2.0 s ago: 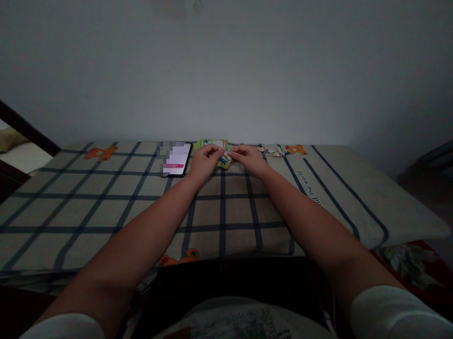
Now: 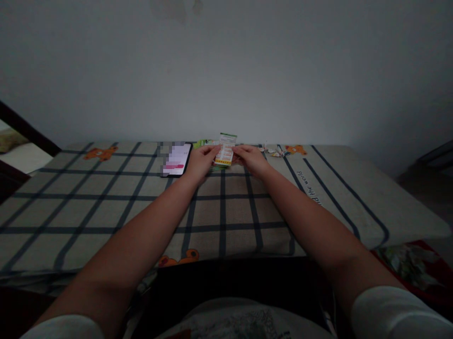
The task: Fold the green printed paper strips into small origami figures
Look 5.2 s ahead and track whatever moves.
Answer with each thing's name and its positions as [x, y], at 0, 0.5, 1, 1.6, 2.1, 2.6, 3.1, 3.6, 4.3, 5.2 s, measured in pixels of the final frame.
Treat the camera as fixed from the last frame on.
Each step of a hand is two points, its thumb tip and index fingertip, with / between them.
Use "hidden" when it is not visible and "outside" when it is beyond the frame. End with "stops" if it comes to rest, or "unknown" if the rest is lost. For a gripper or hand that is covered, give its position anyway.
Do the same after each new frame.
green and white printed origami paper: [225, 151] [226, 145] [226, 145] [229, 147] [229, 148] [227, 147] [221, 143] [228, 142] [224, 142] [227, 145]
left hand: [221, 147]/[220, 148] [229, 150]/[227, 149] [230, 153]/[227, 147] [230, 160]/[227, 146] [230, 156]/[227, 147] [217, 145]/[219, 148] [211, 144]/[203, 136] [220, 150]/[220, 144] [218, 147]/[207, 138] [227, 153]/[217, 141]
right hand: [231, 149]/[231, 153] [232, 147]/[230, 150] [231, 148]/[230, 149] [232, 144]/[234, 146] [228, 157]/[229, 150] [235, 144]/[237, 142] [237, 147]/[232, 145] [238, 140]/[237, 144] [235, 142]/[240, 139] [228, 150]/[229, 152]

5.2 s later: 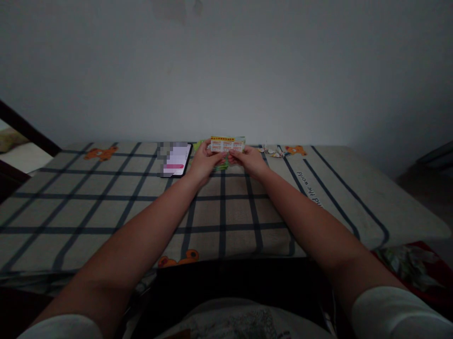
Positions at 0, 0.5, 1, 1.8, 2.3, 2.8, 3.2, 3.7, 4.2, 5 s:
left hand: [227, 153]/[217, 142] [223, 146]/[220, 149] [223, 149]/[222, 152] [226, 157]/[226, 155] [226, 151]/[223, 149] [228, 153]/[226, 149] [228, 153]/[226, 142] [224, 154]/[224, 140] [226, 152]/[223, 150] [226, 151]/[221, 144]

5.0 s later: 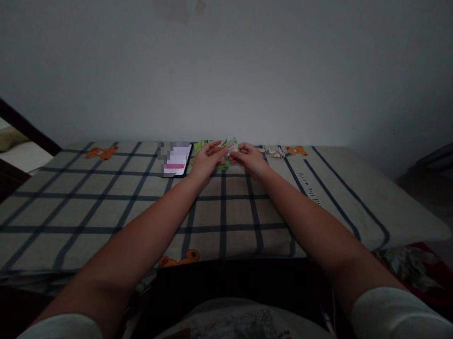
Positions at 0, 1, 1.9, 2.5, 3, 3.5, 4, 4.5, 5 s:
green and white printed origami paper: [230, 147] [226, 157] [227, 156] [224, 153] [223, 152] [223, 147] [226, 147] stops
left hand: [227, 151]/[222, 145] [230, 151]/[225, 152] [229, 151]/[226, 153] [224, 145]/[221, 151] [221, 143]/[219, 148] [219, 142]/[215, 148] [224, 148]/[222, 147] stops
right hand: [229, 153]/[236, 152] [228, 154]/[229, 155] [225, 157]/[227, 160] [224, 158]/[227, 163] [224, 157]/[227, 163] [228, 152]/[228, 154] [233, 147]/[232, 148] [234, 148]/[235, 146] [235, 146]/[234, 145]

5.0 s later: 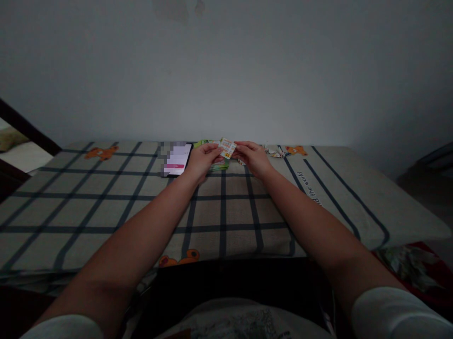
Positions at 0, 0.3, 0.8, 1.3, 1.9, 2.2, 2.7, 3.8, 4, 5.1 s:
green and white printed origami paper: [227, 148] [226, 147] [231, 149] [229, 159] [228, 156] [229, 158] [229, 155] [223, 153] stops
left hand: [224, 149]/[221, 148] [222, 148]/[219, 146] [227, 154]/[227, 149] [230, 150]/[227, 153] [225, 150]/[224, 146] [229, 151]/[228, 155] [228, 152]/[227, 154] [223, 150]/[222, 144] stops
right hand: [234, 145]/[234, 145] [232, 145]/[230, 148] [235, 143]/[235, 150] [231, 151]/[231, 156] [227, 153]/[227, 158] [227, 155]/[227, 159] [225, 159]/[227, 160] [227, 157]/[223, 149] stops

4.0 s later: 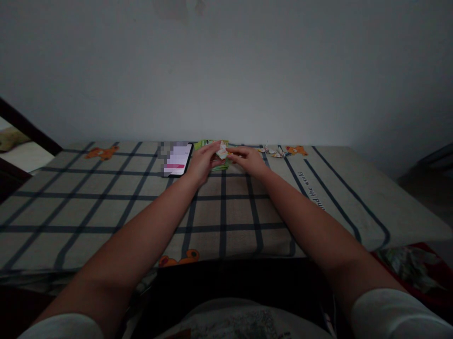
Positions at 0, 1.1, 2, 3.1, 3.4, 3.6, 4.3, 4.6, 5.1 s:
left hand: [220, 146]/[222, 144] [225, 150]/[224, 144] [229, 156]/[226, 145] [228, 155]/[228, 152] [230, 161]/[232, 153] [229, 160]/[229, 150] [222, 156]/[222, 145] [226, 155]/[222, 143] [228, 159]/[226, 145]

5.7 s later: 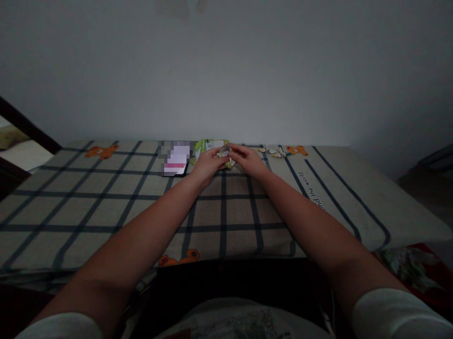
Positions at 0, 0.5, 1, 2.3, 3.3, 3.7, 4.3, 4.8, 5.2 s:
green and white printed origami paper: [226, 154] [227, 155] [227, 155] [228, 156] [228, 163] stops
left hand: [233, 158]/[231, 150] [231, 161]/[231, 146] [232, 161]/[231, 146] [232, 162]/[233, 153] [229, 150]/[228, 151] stops
right hand: [227, 155]/[223, 146] [228, 153]/[224, 146] [227, 154]/[223, 148] [229, 155]/[227, 152] [228, 156]/[223, 154] [227, 155]/[223, 155] stops

